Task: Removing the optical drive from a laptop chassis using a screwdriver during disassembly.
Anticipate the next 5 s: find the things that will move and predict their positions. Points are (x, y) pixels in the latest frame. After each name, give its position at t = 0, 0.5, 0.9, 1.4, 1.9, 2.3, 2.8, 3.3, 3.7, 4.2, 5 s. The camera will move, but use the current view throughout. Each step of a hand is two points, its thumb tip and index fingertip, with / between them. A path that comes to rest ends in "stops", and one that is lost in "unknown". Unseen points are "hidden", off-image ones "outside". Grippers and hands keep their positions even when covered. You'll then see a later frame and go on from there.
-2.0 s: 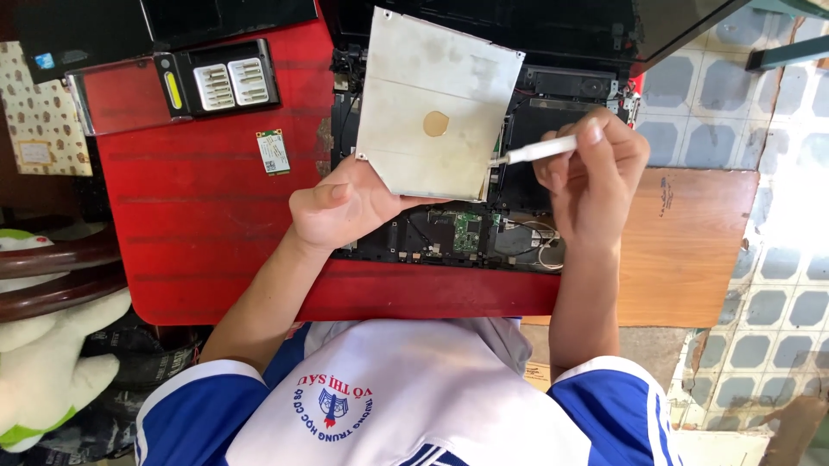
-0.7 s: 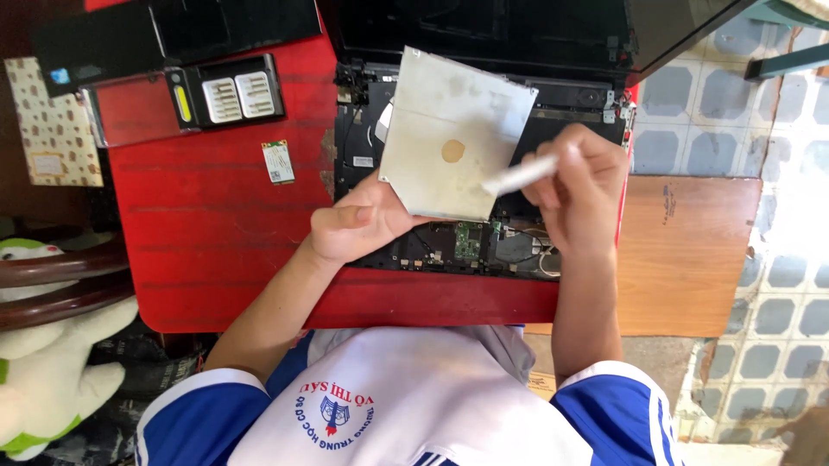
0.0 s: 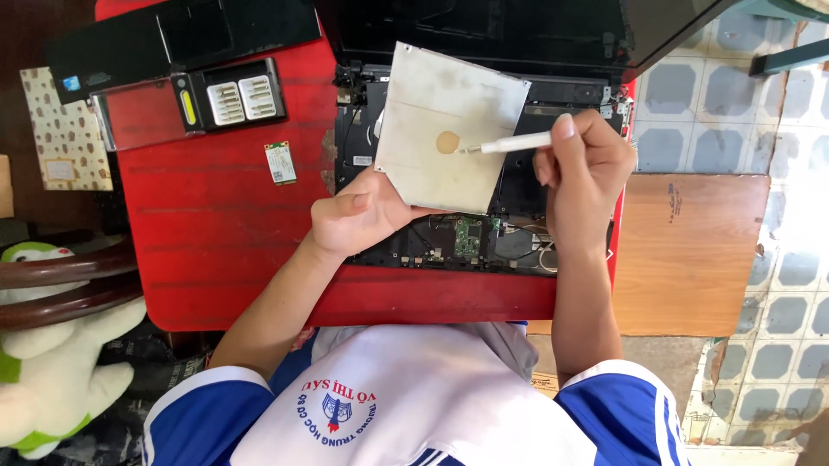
silver metal optical drive cover: (451, 129) (451, 131) (448, 131) (453, 133) (451, 132) (455, 133) (459, 138) stops
white precision screwdriver: (519, 142) (507, 137) (548, 162) (529, 152) (516, 148) (512, 148) (514, 153) (521, 153) (509, 146) (505, 165) (500, 163)
left hand: (367, 204)/(425, 138) (368, 208)/(424, 143) (365, 208)/(422, 141) (368, 208)/(424, 143) (372, 205)/(423, 146) (373, 207)/(423, 147) (378, 209)/(428, 152) stops
right hand: (568, 116)/(554, 155) (549, 120)/(537, 152) (578, 120)/(566, 156) (573, 116)/(552, 153) (554, 114)/(538, 147) (551, 115)/(534, 146) (548, 119)/(534, 145) (559, 118)/(540, 145) (550, 123)/(536, 148) (547, 132)/(530, 155) (531, 134)/(522, 151)

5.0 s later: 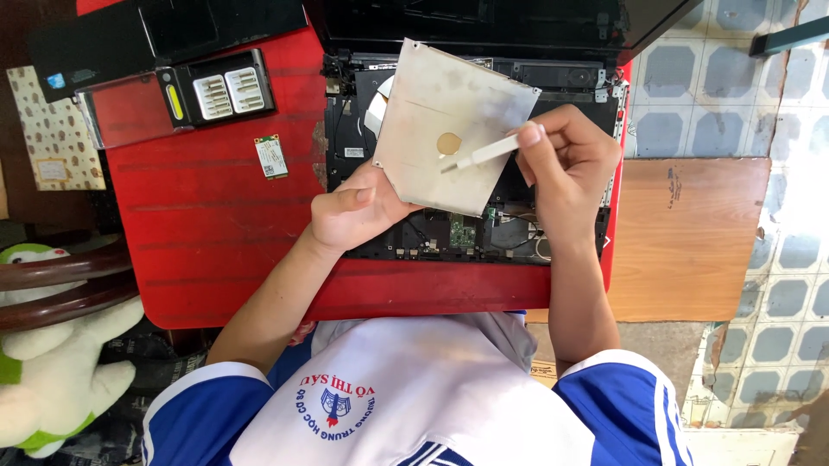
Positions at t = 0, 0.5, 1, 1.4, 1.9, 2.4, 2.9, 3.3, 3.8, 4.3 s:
white precision screwdriver: (494, 150) (499, 146) (508, 140) (516, 137) (511, 134) (509, 145) (514, 161) (531, 156) (514, 142) (516, 129)
left hand: (371, 196)/(420, 142) (367, 195)/(419, 142) (367, 195)/(419, 142) (368, 195)/(419, 143) (382, 205)/(428, 148) (389, 205)/(431, 152) (387, 203)/(430, 155) stops
right hand: (524, 119)/(515, 137) (535, 113)/(520, 131) (552, 110)/(531, 127) (565, 108)/(540, 123) (547, 113)/(532, 120) (530, 122)/(523, 125) (547, 129)/(529, 132) (570, 120)/(544, 127) (551, 121)/(534, 126) (548, 124)/(543, 115)

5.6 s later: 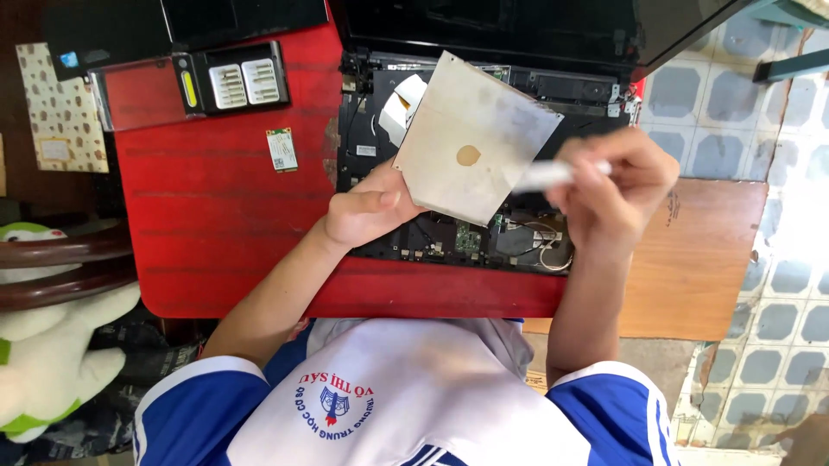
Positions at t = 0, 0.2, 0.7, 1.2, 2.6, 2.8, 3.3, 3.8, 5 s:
white precision screwdriver: (554, 173) (540, 135) (573, 208) (543, 171) (549, 194) (548, 173) (530, 162) (547, 206) (541, 173)
right hand: (575, 161)/(581, 160) (568, 141)/(574, 145) (592, 176)/(593, 175) (568, 166)/(578, 169) (575, 173)/(584, 183) (546, 169)/(564, 178) (553, 147)/(565, 157) (554, 182)/(570, 182) (535, 172)/(551, 181)

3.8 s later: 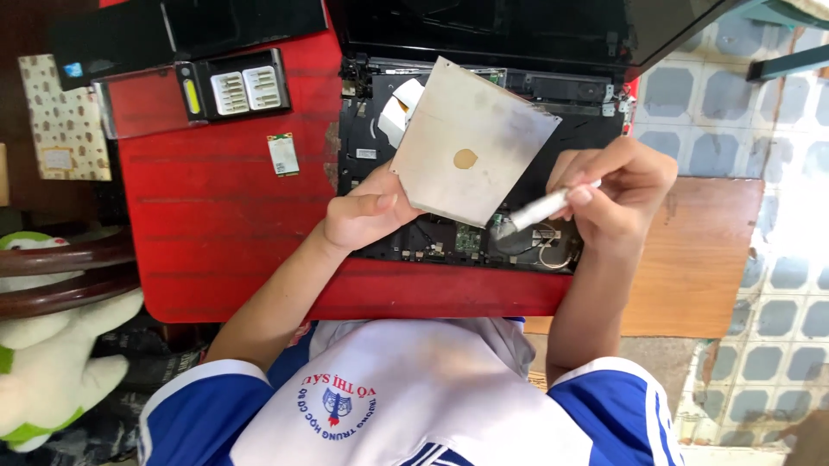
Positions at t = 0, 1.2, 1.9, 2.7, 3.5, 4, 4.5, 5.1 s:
white precision screwdriver: (545, 207) (538, 176) (523, 218) (527, 213) (522, 188) (538, 189) (536, 199) (521, 168)
right hand: (552, 184)/(567, 183) (533, 174)/(549, 183) (525, 189)/(545, 195) (541, 190)/(559, 197) (539, 166)/(558, 181) (560, 162)/(574, 177) (554, 167)/(568, 180) (539, 134)/(555, 163)

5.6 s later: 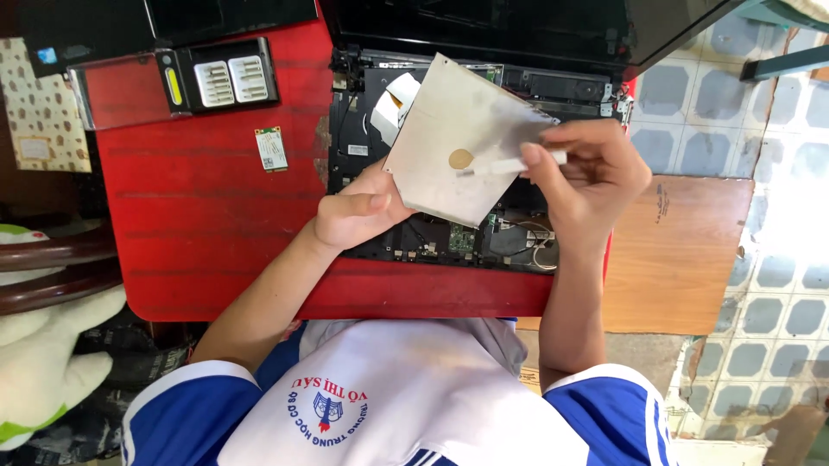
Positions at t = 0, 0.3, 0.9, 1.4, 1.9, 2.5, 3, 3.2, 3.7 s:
silver metal optical drive cover: (469, 142) (469, 143) (439, 154) (396, 111) (391, 169) (339, 128) (254, 75) (242, 83) (270, 102)
white precision screwdriver: (513, 164) (512, 159) (590, 167) (589, 159) (586, 187) (534, 185) (535, 150) (526, 153) (510, 154)
left hand: (389, 201)/(437, 151) (390, 199)/(437, 150) (394, 186)/(413, 144) (397, 158)/(377, 125) (361, 149)/(348, 189) (333, 182)/(344, 181) (208, 88)/(241, 92) (193, 95)/(226, 87) (199, 88)/(238, 79)
right hand: (531, 142)/(554, 138) (530, 134)/(552, 127) (670, 121)/(612, 139) (671, 122)/(604, 132) (659, 115)/(602, 151) (556, 125)/(545, 165) (506, 128)/(541, 149) (500, 129)/(532, 152) (478, 144)/(505, 151)

